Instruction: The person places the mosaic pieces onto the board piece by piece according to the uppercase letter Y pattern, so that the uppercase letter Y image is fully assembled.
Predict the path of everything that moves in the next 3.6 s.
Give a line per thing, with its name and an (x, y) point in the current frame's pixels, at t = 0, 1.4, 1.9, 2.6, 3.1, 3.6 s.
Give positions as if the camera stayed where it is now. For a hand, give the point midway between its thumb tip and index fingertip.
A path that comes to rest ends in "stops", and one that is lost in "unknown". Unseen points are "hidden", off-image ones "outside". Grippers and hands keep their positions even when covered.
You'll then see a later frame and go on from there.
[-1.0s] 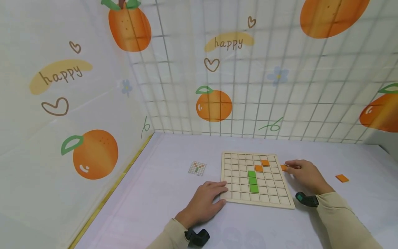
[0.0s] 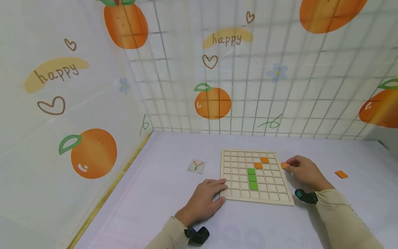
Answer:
orange square mosaic tile: (285, 165) (286, 158) (278, 157) (268, 157) (264, 157) (261, 157)
right hand: (284, 166) (286, 154) (278, 153) (268, 155) (263, 156) (260, 156)

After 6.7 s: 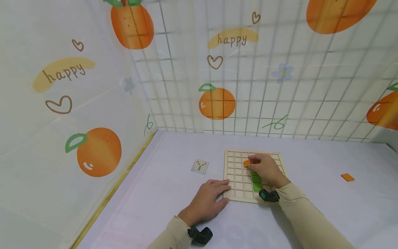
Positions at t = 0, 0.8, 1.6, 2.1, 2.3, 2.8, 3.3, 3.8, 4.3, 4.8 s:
right hand: (246, 162) (246, 163) (246, 163) (247, 162) (248, 160) (257, 154) (276, 156) (299, 160) (318, 164) (342, 165)

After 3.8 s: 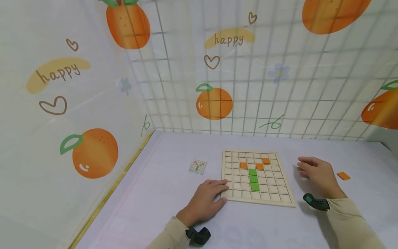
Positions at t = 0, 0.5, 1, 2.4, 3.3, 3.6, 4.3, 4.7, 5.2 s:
orange square mosaic tile: (344, 176) hidden hidden (342, 176) (343, 175) (334, 170) (309, 162) (296, 159) (287, 158)
right hand: (296, 160) (315, 163) (338, 164) (345, 176) (349, 173) (337, 166) (309, 158) (295, 155) (285, 156)

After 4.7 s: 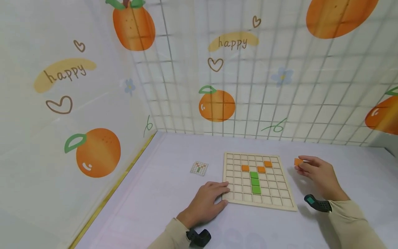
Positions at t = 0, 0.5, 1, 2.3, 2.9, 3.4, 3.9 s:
orange square mosaic tile: (298, 163) (289, 162) (280, 161) (260, 159) (254, 157) (248, 156) (244, 156)
right hand: (297, 159) (287, 160) (278, 159) (259, 157) (253, 155) (247, 154) (242, 155)

